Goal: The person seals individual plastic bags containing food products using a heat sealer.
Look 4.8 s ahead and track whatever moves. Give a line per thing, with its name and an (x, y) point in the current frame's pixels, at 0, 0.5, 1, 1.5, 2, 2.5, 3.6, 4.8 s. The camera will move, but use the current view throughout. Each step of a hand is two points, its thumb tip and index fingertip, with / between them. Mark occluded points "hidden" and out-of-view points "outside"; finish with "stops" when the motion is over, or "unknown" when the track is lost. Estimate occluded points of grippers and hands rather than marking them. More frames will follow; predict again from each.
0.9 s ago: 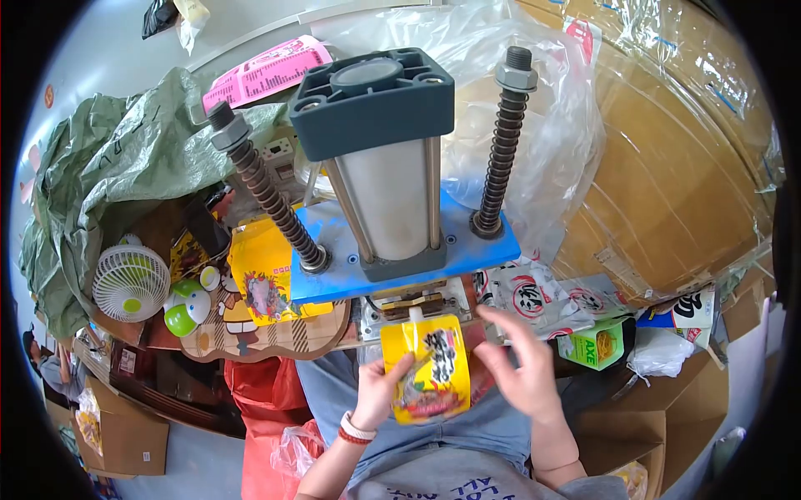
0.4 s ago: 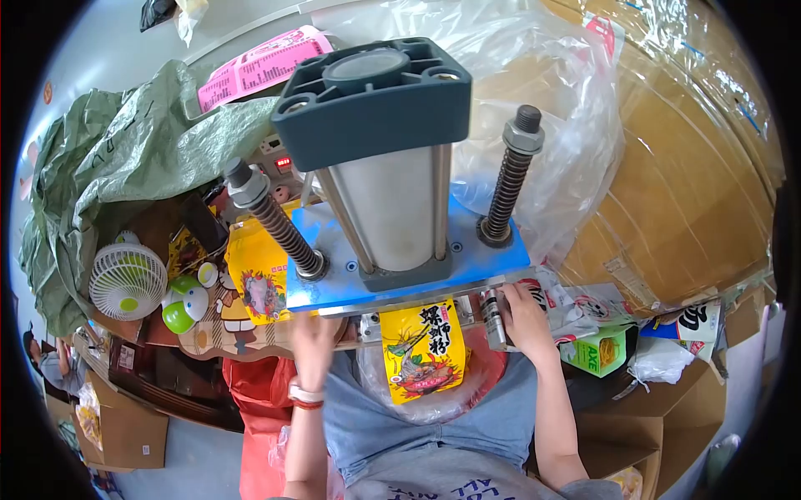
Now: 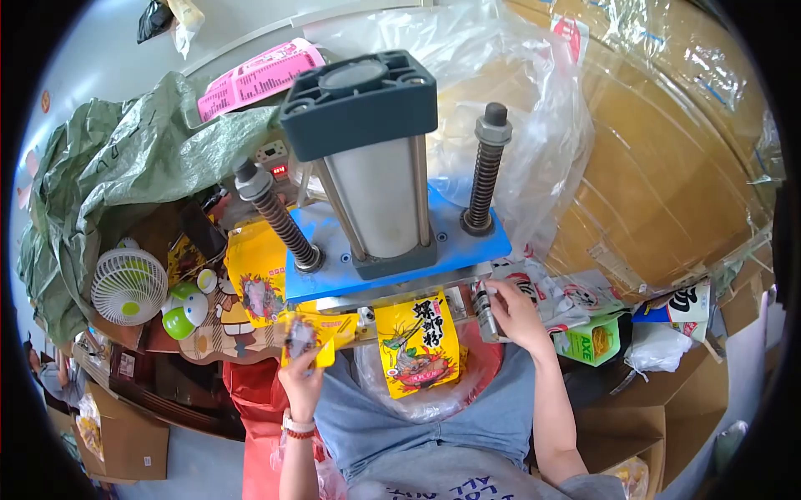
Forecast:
yellow printed pouch: (318, 336) (363, 367) (425, 367) (417, 343) (417, 343) hidden hidden hidden
yellow printed pouch: hidden (265, 276) (265, 276) (265, 276) (265, 276) (346, 363) (414, 344) hidden
yellow printed pouch: hidden hidden hidden hidden hidden (268, 288) (300, 328) (414, 343)
white plastic spout: hidden (477, 364) (418, 322) hidden hidden hidden hidden hidden
white plastic spout: hidden hidden hidden hidden (522, 296) (442, 388) hidden hidden
left hand: (319, 364)/(320, 349) (368, 403)/(380, 385) (410, 357)/(414, 356) (346, 305)/(343, 296) (314, 300)/(283, 277) (353, 388)/(359, 373) (326, 350)/(314, 326) (362, 324)/(349, 312)
right hand: (493, 301)/(490, 281) (480, 374)/(478, 357) (475, 356)/(485, 322) (507, 275)/(526, 267) (514, 303)/(518, 294) (434, 405)/(447, 380) (506, 341)/(508, 327) (503, 339)/(506, 325)

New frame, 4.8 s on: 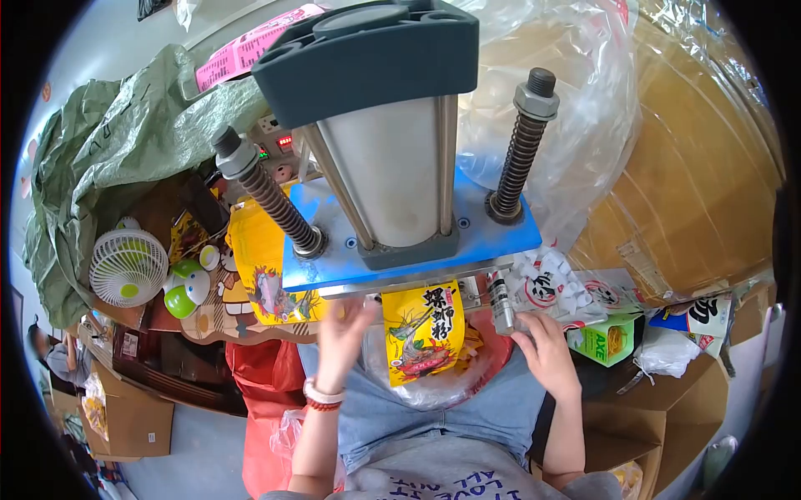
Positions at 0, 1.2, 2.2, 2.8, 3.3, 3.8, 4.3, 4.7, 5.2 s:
yellow printed pouch: (273, 269) (295, 298) (435, 367) (427, 328) (427, 328) hidden hidden hidden hidden
yellow printed pouch: hidden hidden (277, 271) (298, 310) (386, 414) (419, 345) (424, 334) stops
yellow printed pouch: hidden hidden hidden hidden (277, 280) (277, 280) (318, 323) (375, 380) (426, 404)
white plastic spout: hidden (440, 406) (433, 311) hidden hidden hidden hidden hidden hidden
white plastic spout: hidden hidden hidden (534, 318) (430, 433) hidden hidden hidden hidden
left hand: (369, 311)/(355, 296) (326, 333)/(305, 303) (424, 349)/(429, 346) (331, 337)/(316, 310) (393, 414)/(401, 397) (413, 310)/(419, 303) (319, 346)/(321, 323) (363, 396)/(378, 380) (412, 402)/(423, 385)
right hand: (518, 334)/(522, 320) (430, 424)/(441, 397) (480, 353)/(502, 303) (528, 327)/(533, 309) (420, 442)/(430, 428) (525, 293)/(533, 274) (512, 330)/(536, 324) (444, 417)/(430, 402) (454, 429)/(450, 406)

